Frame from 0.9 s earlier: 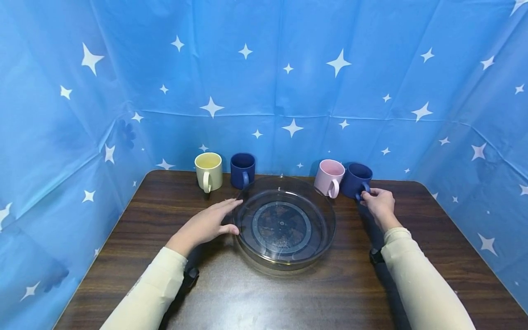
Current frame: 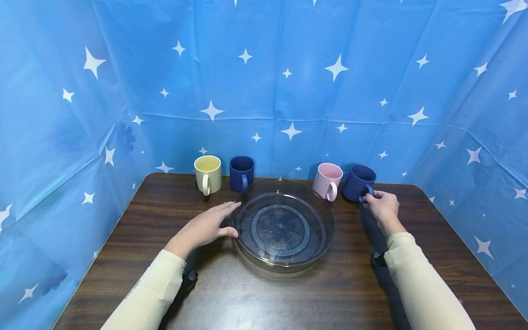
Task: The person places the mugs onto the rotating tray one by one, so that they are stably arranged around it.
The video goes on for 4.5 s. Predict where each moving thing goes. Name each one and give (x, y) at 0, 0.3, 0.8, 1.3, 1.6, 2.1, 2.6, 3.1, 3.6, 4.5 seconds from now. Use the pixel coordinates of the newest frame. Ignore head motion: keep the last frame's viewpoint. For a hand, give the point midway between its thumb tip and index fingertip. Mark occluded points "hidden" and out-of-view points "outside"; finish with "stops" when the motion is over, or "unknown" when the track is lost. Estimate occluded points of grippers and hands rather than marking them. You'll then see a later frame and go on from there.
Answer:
dark blue mug: (359, 183) (361, 183) (361, 182) (361, 181) (362, 179) (355, 175) (346, 173) (336, 172) (324, 170) (306, 172)
right hand: (354, 192) (356, 192) (359, 192) (360, 191) (361, 190) (357, 186) (350, 184) (341, 183) (332, 180) (316, 182)

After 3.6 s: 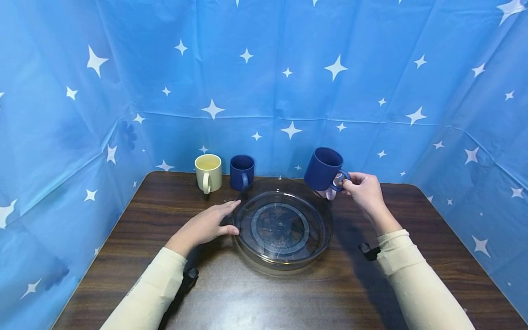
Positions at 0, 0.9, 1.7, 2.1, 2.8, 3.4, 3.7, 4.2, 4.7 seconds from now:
dark blue mug: (323, 169) (306, 171) (290, 180) (286, 184) (281, 189) stops
pink mug: (328, 192) (328, 192) (328, 192) (328, 192) (328, 192) (328, 192) (328, 192) (328, 192) (321, 176)
right hand: (331, 179) (316, 181) (302, 185) (297, 187) (292, 190) (293, 189) (295, 188) (310, 181) (324, 182)

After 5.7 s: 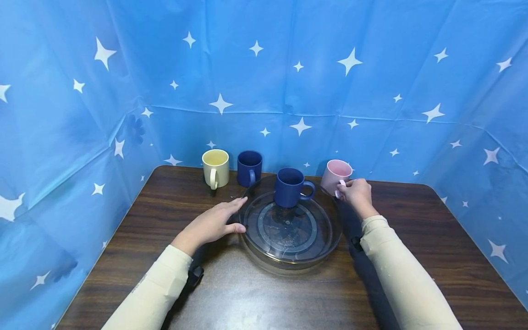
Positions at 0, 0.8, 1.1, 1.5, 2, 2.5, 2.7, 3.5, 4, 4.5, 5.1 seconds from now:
pink mug: (336, 177) (336, 177) (337, 177) (339, 177) (341, 176) (342, 175) (342, 173) (344, 169) (343, 168) (342, 170) (339, 175)
right hand: (329, 186) (329, 186) (331, 187) (333, 186) (337, 186) (339, 184) (341, 183) (344, 179) (344, 178) (345, 179) (344, 185)

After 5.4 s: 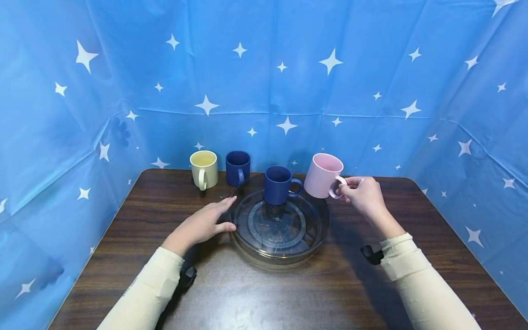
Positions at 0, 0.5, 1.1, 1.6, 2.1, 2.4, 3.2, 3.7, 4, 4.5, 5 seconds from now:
pink mug: (323, 175) (317, 182) (313, 188) (309, 190) (304, 196) (303, 199) stops
right hand: (329, 185) (324, 190) (321, 195) (316, 198) (311, 202) (309, 205) (307, 209) (299, 217) (297, 217) (296, 214) (306, 207)

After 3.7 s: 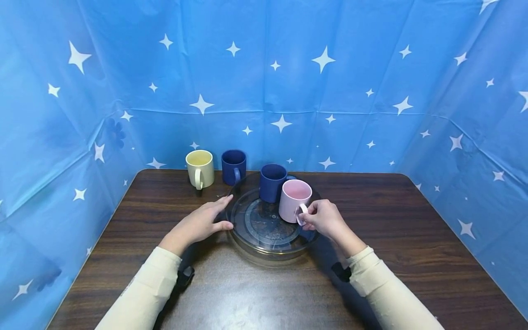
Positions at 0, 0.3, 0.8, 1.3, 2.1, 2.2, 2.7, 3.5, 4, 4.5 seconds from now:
right hand: (295, 214) (293, 214) (292, 211) (302, 204) (306, 200) stops

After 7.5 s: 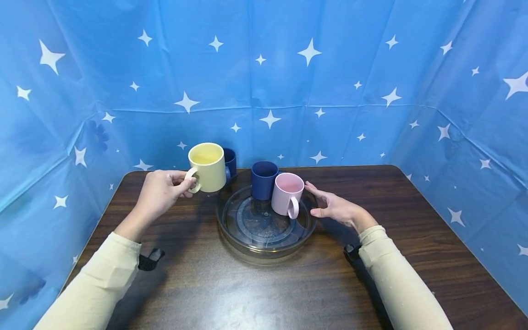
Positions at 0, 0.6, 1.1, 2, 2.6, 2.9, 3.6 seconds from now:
yellow mug: (208, 167) (216, 173) (221, 178) (233, 187) (240, 193) (244, 196) (255, 203)
left hand: (195, 178) (201, 183) (205, 188) (214, 195) (220, 200) (223, 204) (232, 209)

